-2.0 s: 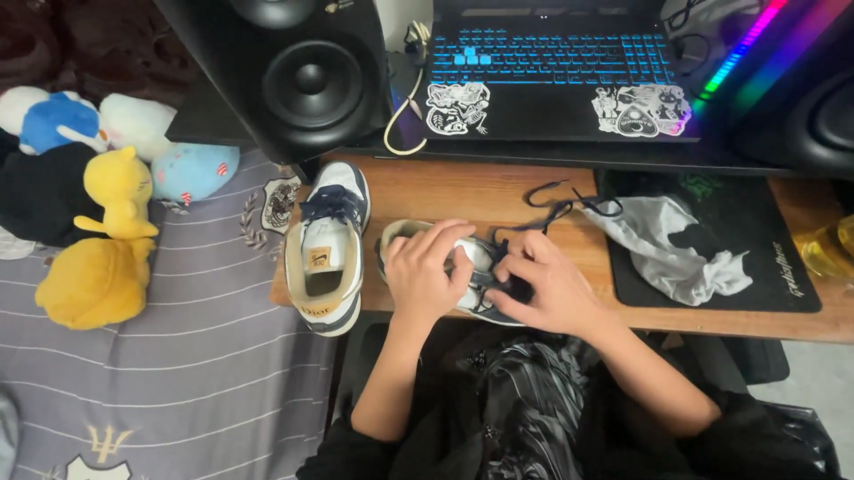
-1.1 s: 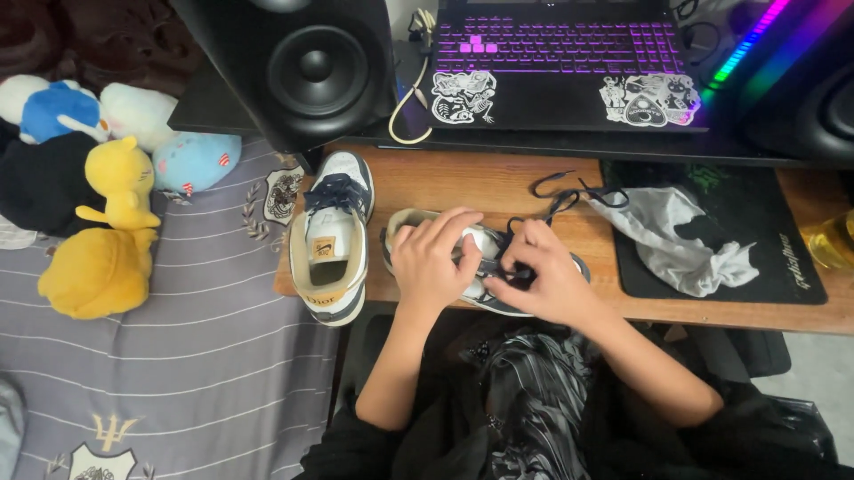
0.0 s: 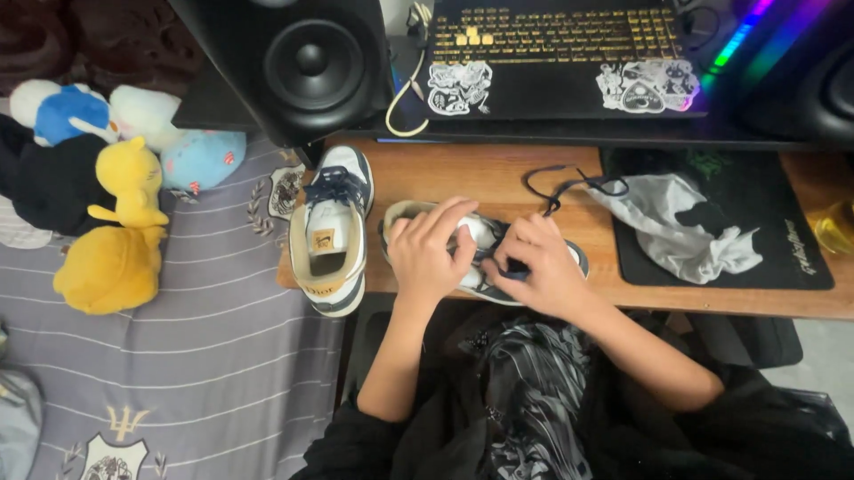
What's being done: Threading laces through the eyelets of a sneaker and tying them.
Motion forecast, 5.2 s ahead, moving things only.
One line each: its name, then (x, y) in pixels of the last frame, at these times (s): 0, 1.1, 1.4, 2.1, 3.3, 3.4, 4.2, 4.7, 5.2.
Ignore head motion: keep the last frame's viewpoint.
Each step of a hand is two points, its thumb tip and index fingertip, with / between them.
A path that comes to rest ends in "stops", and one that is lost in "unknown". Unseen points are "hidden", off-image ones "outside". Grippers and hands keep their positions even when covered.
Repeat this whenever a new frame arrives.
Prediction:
navy shoelace: (543, 213) (538, 211) (534, 232) (520, 241) (534, 233) (536, 235) (533, 239) (548, 226) (547, 213)
right hand: (485, 266)/(507, 272) (486, 270)/(505, 269) (511, 261)/(531, 274) (488, 264)/(508, 272) (503, 267)/(523, 283) (516, 260)/(538, 280) (492, 262)/(514, 276) (557, 206)/(554, 223) (602, 202)/(585, 173)

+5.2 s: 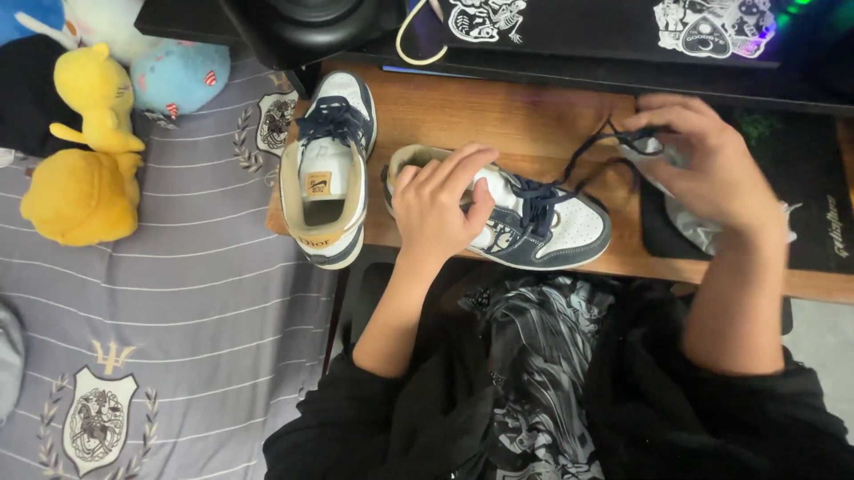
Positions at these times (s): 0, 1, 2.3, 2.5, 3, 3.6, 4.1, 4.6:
navy shoelace: (574, 171) (564, 186) (557, 192) (558, 192) (556, 189) stops
right hand: (639, 163)/(627, 127) (514, 202)/(542, 198) (521, 183)/(528, 181) (527, 179)/(532, 181) (520, 181)/(525, 177) (522, 176)/(526, 176) (515, 178)/(523, 166) (556, 148)/(554, 146)

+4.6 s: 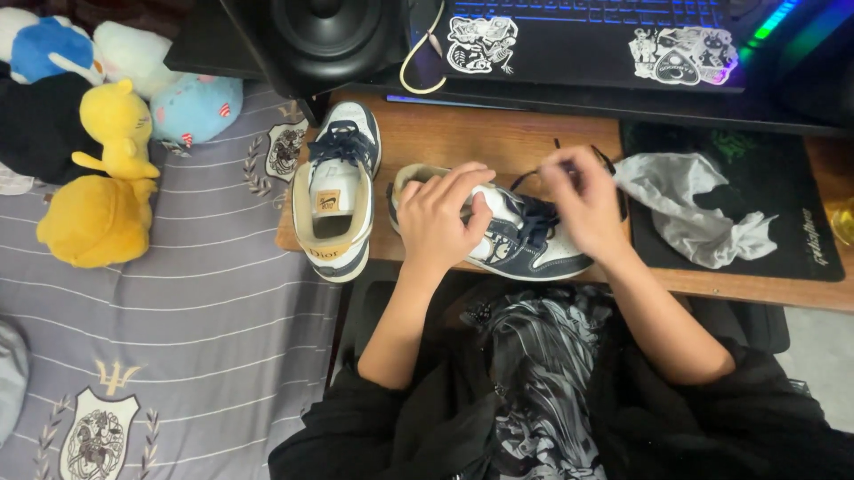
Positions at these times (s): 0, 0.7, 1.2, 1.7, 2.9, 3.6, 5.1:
right hand: (548, 165)/(546, 164) (515, 190)/(517, 189) (520, 188)/(522, 186) (523, 183)/(520, 177) (519, 184)/(515, 179) (528, 177)/(525, 177) (516, 184)/(515, 181)

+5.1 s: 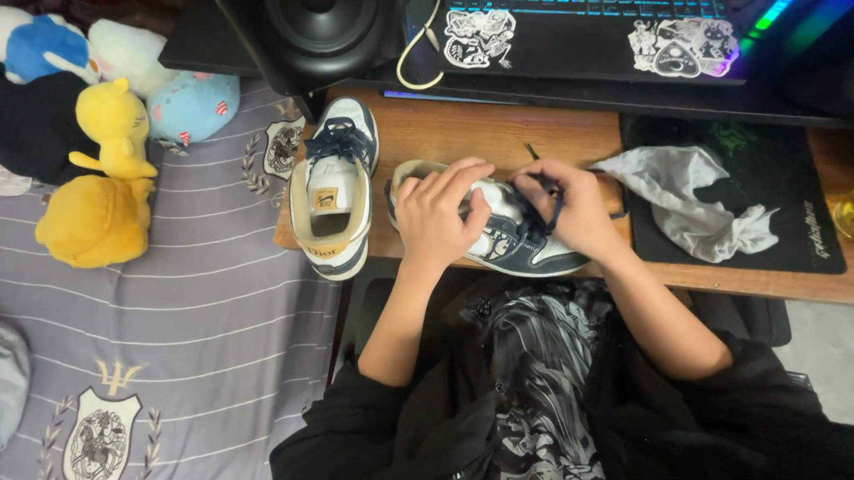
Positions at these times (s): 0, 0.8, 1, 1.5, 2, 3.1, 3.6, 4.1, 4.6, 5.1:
navy shoelace: (551, 204) (557, 214) (559, 204) (566, 194) (552, 181) (545, 186) (552, 188) (541, 199) (550, 192) (562, 195)
right hand: (515, 180)/(514, 176) (512, 180)/(510, 180) (561, 145)/(553, 157) (553, 163)/(567, 135) (610, 141)/(630, 122) (518, 232)/(533, 231) (569, 160)/(584, 168) (520, 233)/(532, 219) (552, 191)/(567, 181) (645, 143)/(642, 172)

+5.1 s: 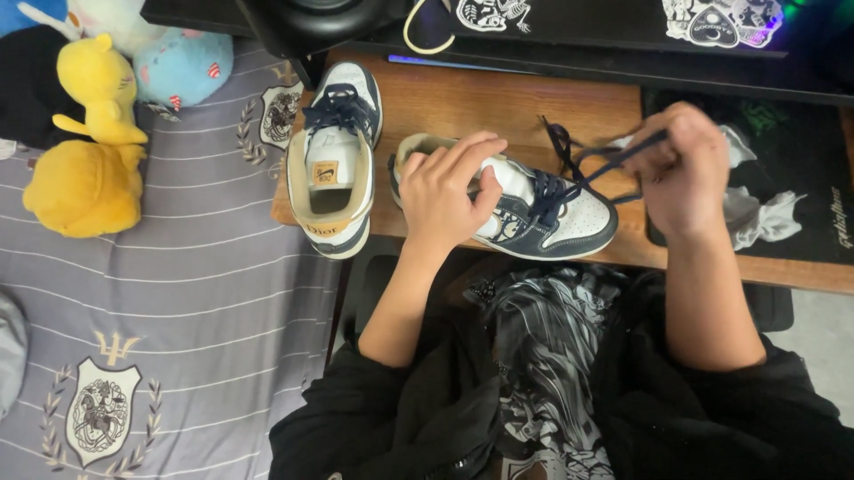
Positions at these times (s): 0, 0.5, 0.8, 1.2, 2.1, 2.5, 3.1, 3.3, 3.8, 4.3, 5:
navy shoelace: (576, 176) (579, 161) (561, 152) (569, 159) (551, 174) (554, 172) (554, 172) (554, 172) (554, 172) (560, 173) (537, 144)
right hand: (673, 122)/(666, 154) (642, 96)/(653, 100) (565, 90)/(588, 94) (565, 47)/(584, 29) (533, 211)/(539, 167) (536, 178)/(543, 168) (541, 170)/(544, 168) (538, 167)/(544, 171) (569, 155)/(557, 160) (580, 185)/(574, 176) (580, 125)/(520, 77)

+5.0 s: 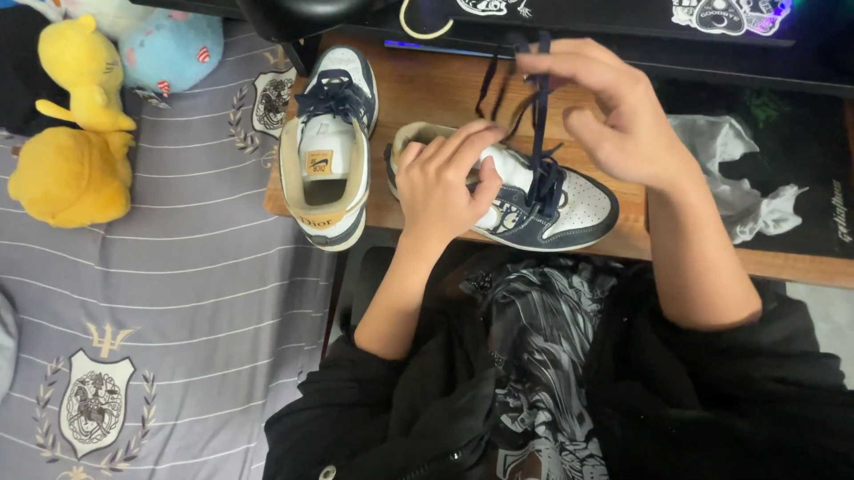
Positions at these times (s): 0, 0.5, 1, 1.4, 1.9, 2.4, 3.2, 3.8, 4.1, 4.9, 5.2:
navy shoelace: (538, 133) (528, 150) (534, 163) (529, 163) (536, 167) (535, 161) (541, 166) (550, 153) (559, 157) (557, 152) (555, 152)
left hand: (487, 157)/(503, 133) (525, 166)/(496, 133) (521, 187)/(522, 142) (514, 192)/(517, 186) (510, 180)/(487, 174) (436, 140)/(431, 161) (465, 140)/(480, 131) (482, 152)/(472, 165) (479, 149)/(467, 167) stops
right hand: (582, 114)/(521, 62) (529, 94)/(496, 46) (546, 159)/(547, 155) (552, 152)/(554, 154) (548, 151)/(551, 151) (571, 143)/(574, 148) (549, 151)/(552, 142) (551, 146)/(552, 144) (620, 108)/(610, 126) (561, 133)/(559, 134) (561, 136)/(563, 154)

